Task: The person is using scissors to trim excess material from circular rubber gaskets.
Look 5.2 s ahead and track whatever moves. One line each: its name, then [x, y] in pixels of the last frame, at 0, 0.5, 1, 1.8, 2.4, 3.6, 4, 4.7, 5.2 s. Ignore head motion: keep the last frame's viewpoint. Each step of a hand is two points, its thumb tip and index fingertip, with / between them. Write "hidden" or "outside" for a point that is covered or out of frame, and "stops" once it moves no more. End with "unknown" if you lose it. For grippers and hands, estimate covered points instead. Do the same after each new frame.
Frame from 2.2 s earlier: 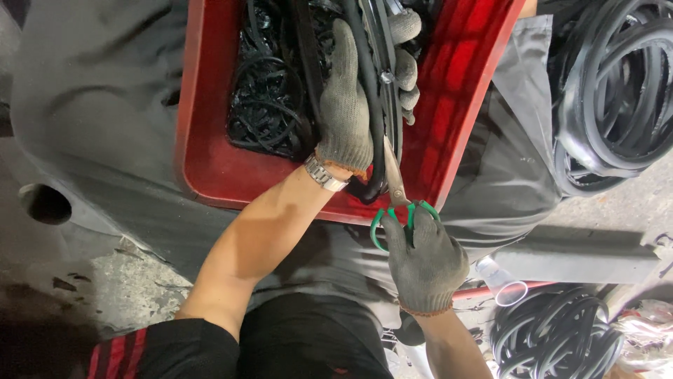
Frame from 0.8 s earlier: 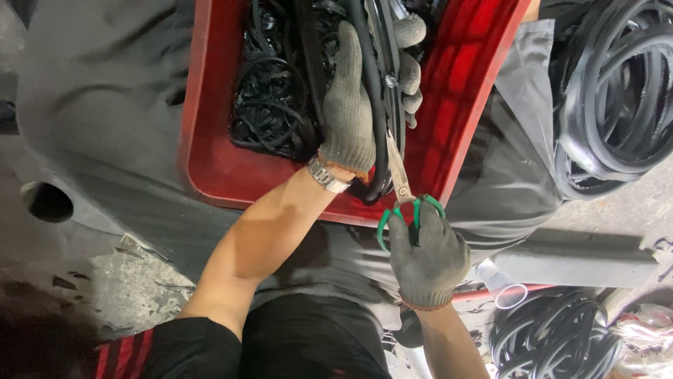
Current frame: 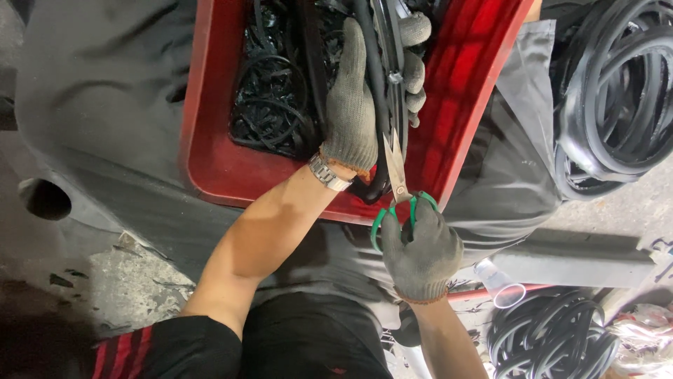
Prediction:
green-handled scissors: [400, 189] [399, 184] [402, 180] [401, 174] [400, 166] [438, 140] [416, 199] [408, 192] [408, 193]
black rubber gasket ring: [386, 74] [384, 73] [383, 72] [382, 71] [382, 72] [389, 65] [399, 56] [403, 72] [405, 75]
left hand: [347, 27]/[418, 29] [347, 28]/[416, 30] [344, 29]/[414, 25] [345, 29]/[409, 26] [343, 29]/[412, 26] outside outside [374, 39]/[430, 19] [377, 36]/[434, 22]
right hand: [389, 213]/[407, 200] [387, 206]/[416, 190] [390, 204]/[419, 189] [388, 198]/[418, 187] [386, 193]/[418, 182] [447, 161]/[414, 168] [412, 222]/[417, 203] [396, 216]/[415, 203] [395, 215]/[416, 209]

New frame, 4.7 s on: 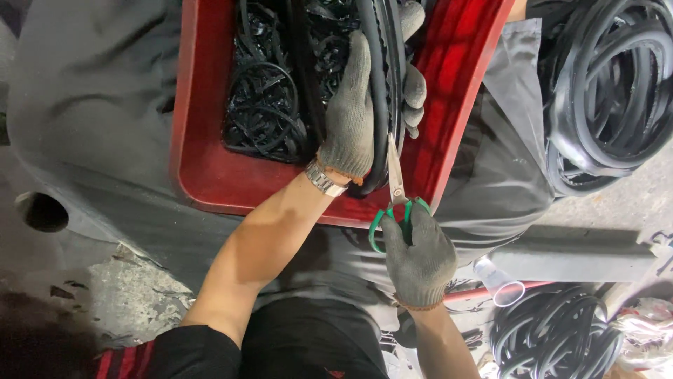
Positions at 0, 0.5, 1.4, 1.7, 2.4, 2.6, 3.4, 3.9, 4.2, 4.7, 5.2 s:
green-handled scissors: [397, 193] [399, 194] [401, 195] [400, 192] [398, 188] [398, 187] [398, 178] [398, 173] [400, 170] [401, 164] [467, 152]
left hand: [354, 41]/[411, 20] [356, 39]/[415, 22] [358, 38]/[415, 27] [358, 42]/[417, 24] [364, 44]/[415, 24] [361, 46]/[414, 28] [359, 44]/[412, 25] [359, 44]/[413, 23] [360, 45]/[415, 32] [362, 41]/[413, 29] [360, 51]/[434, 62]
right hand: [386, 217]/[405, 204] [385, 216]/[406, 209] [390, 215]/[410, 201] [389, 215]/[408, 202] [383, 208]/[410, 200] [383, 206]/[408, 201] [384, 201]/[410, 191] [385, 199]/[411, 189] [387, 196]/[412, 187] [386, 191]/[417, 177] [456, 174]/[440, 168]

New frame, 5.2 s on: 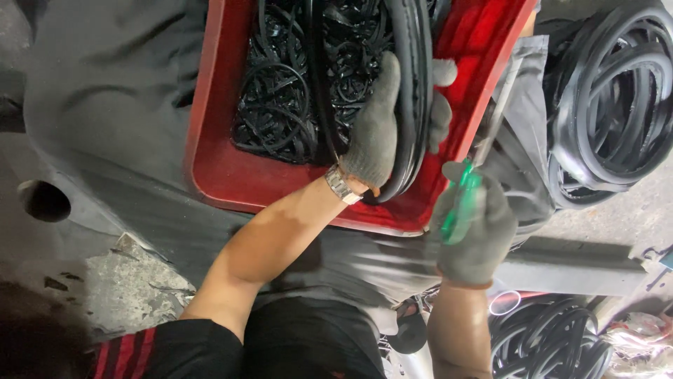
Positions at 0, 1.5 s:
green-handled scissors: [476, 160] [399, 167]
black rubber gasket ring: [414, 82] [407, 66]
left hand: [379, 57]/[449, 71] [385, 21]/[435, 50]
right hand: [466, 181]/[449, 175] [380, 187]/[412, 178]

